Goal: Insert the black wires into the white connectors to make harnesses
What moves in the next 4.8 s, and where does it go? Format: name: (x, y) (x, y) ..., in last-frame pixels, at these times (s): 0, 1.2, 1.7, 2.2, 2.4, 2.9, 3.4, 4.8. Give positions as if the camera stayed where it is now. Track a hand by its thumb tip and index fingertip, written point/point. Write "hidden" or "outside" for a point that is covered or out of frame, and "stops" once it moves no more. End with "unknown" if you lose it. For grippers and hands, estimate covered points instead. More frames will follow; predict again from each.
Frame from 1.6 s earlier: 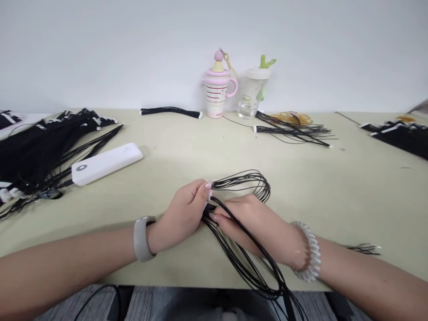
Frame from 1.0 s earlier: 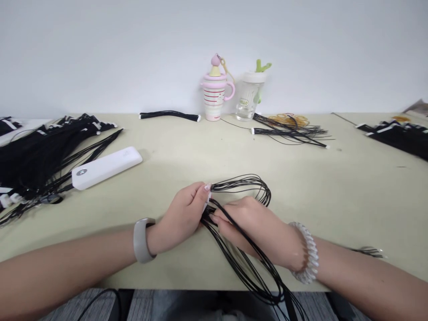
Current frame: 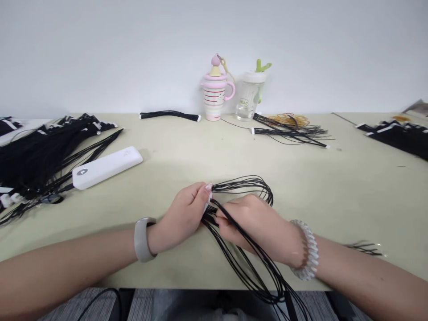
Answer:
black wire harness with white connectors: (239, 228) (237, 231) (238, 232) (238, 230) (235, 218) (237, 222) (237, 222) (237, 228)
left hand: (212, 184)/(205, 206) (210, 184)/(204, 206) (211, 185)/(204, 206) (211, 183)/(205, 204) (203, 177)/(203, 198) (205, 181)/(201, 203) (207, 180)/(203, 202) (211, 183)/(204, 204)
right hand: (220, 218)/(231, 226) (231, 194)/(233, 203) (228, 198)/(230, 204) (225, 198)/(230, 194) (236, 204)/(259, 195) (217, 213)/(233, 228) (234, 209)/(242, 220) (233, 198)/(235, 203)

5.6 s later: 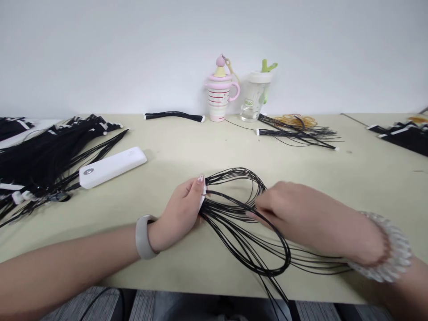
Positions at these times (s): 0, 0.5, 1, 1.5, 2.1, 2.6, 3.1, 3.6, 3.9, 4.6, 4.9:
black wire harness with white connectors: (237, 218) (241, 229) (242, 229) (244, 225) (244, 226) (241, 227) (242, 229) (243, 232) (244, 235) (240, 226) (240, 227)
left hand: (205, 180)/(205, 200) (210, 184)/(206, 204) (213, 185)/(208, 206) (212, 184)/(209, 205) (212, 185)/(209, 206) (212, 185)/(208, 206) (216, 186)/(209, 208) (218, 190)/(209, 210) (218, 192)/(209, 211) (207, 183)/(204, 204) (208, 185)/(203, 206)
right hand: (251, 212)/(271, 220) (220, 216)/(230, 229) (219, 218)/(231, 228) (283, 163)/(281, 164) (257, 180)/(252, 171) (241, 200)/(244, 209) (248, 196)/(245, 202) (240, 199)/(241, 205) (236, 203)/(240, 208) (224, 221)/(240, 240) (219, 221)/(230, 236)

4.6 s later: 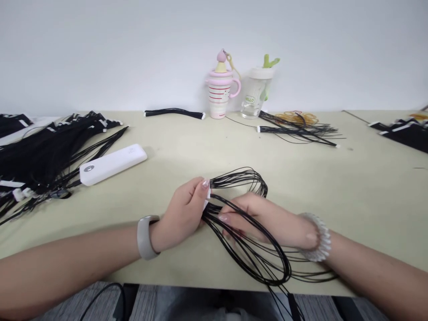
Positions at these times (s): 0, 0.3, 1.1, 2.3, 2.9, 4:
black wire harness with white connectors: (241, 223) (240, 224) (242, 220) (240, 226) (240, 224) (240, 213)
left hand: (208, 180)/(204, 201) (208, 182)/(203, 203) (210, 179)/(208, 201) (213, 181)/(207, 202) (215, 179)/(215, 200) (204, 175)/(204, 195)
right hand: (224, 217)/(240, 237) (219, 217)/(231, 233) (336, 117)/(332, 94) (241, 195)/(239, 200) (235, 199)/(242, 206) (249, 220)/(270, 229)

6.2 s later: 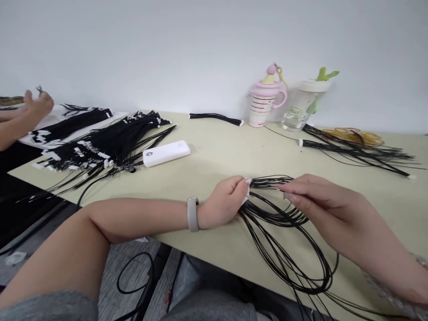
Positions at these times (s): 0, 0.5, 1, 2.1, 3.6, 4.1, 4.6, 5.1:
black wire harness with white connectors: (280, 221) (277, 215) (268, 208) (264, 221) (265, 214) (267, 216) (273, 212) (273, 228)
left hand: (250, 179)/(244, 197) (249, 177)/(245, 195) (239, 171)/(237, 190) (235, 174)/(233, 192) (237, 168)/(232, 186) (240, 171)/(233, 188) (242, 175)/(236, 192) (243, 184)/(237, 203)
right hand: (289, 199)/(276, 195) (293, 190)/(299, 200) (262, 177)/(270, 185) (258, 185)/(260, 192) (248, 202)/(260, 220) (264, 205)/(267, 214) (409, 148)/(410, 127) (291, 205)/(290, 212)

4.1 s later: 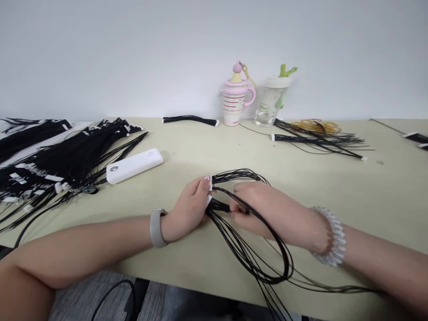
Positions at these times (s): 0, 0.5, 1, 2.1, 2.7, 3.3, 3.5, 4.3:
black wire harness with white connectors: (244, 221) (245, 220) (249, 236) (251, 239) (252, 239) (253, 240) (254, 240) (252, 237)
left hand: (213, 177)/(209, 196) (215, 181)/(212, 200) (217, 192)/(214, 212) (222, 193)/(217, 215) (223, 193)/(218, 216) (223, 192)/(219, 216) (223, 193)/(220, 215) (223, 191)/(217, 212)
right hand: (240, 210)/(244, 219) (354, 141)/(352, 121) (263, 209)/(263, 215) (272, 210)/(269, 213) (271, 209)/(268, 212) (272, 207)/(270, 212) (273, 206)/(269, 210) (271, 214)/(266, 213)

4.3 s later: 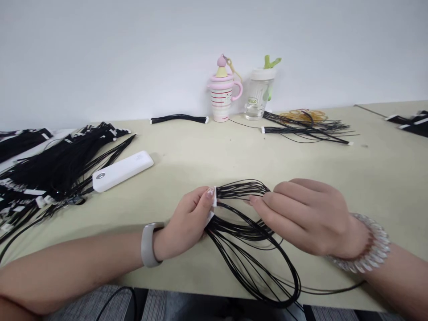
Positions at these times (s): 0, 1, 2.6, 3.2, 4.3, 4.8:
left hand: (215, 189)/(211, 210) (212, 182)/(210, 203) (217, 186)/(213, 206) (220, 190)/(212, 210) (224, 194)/(215, 213) (221, 190)/(213, 209)
right hand: (263, 207)/(259, 207) (245, 227)/(273, 226) unknown

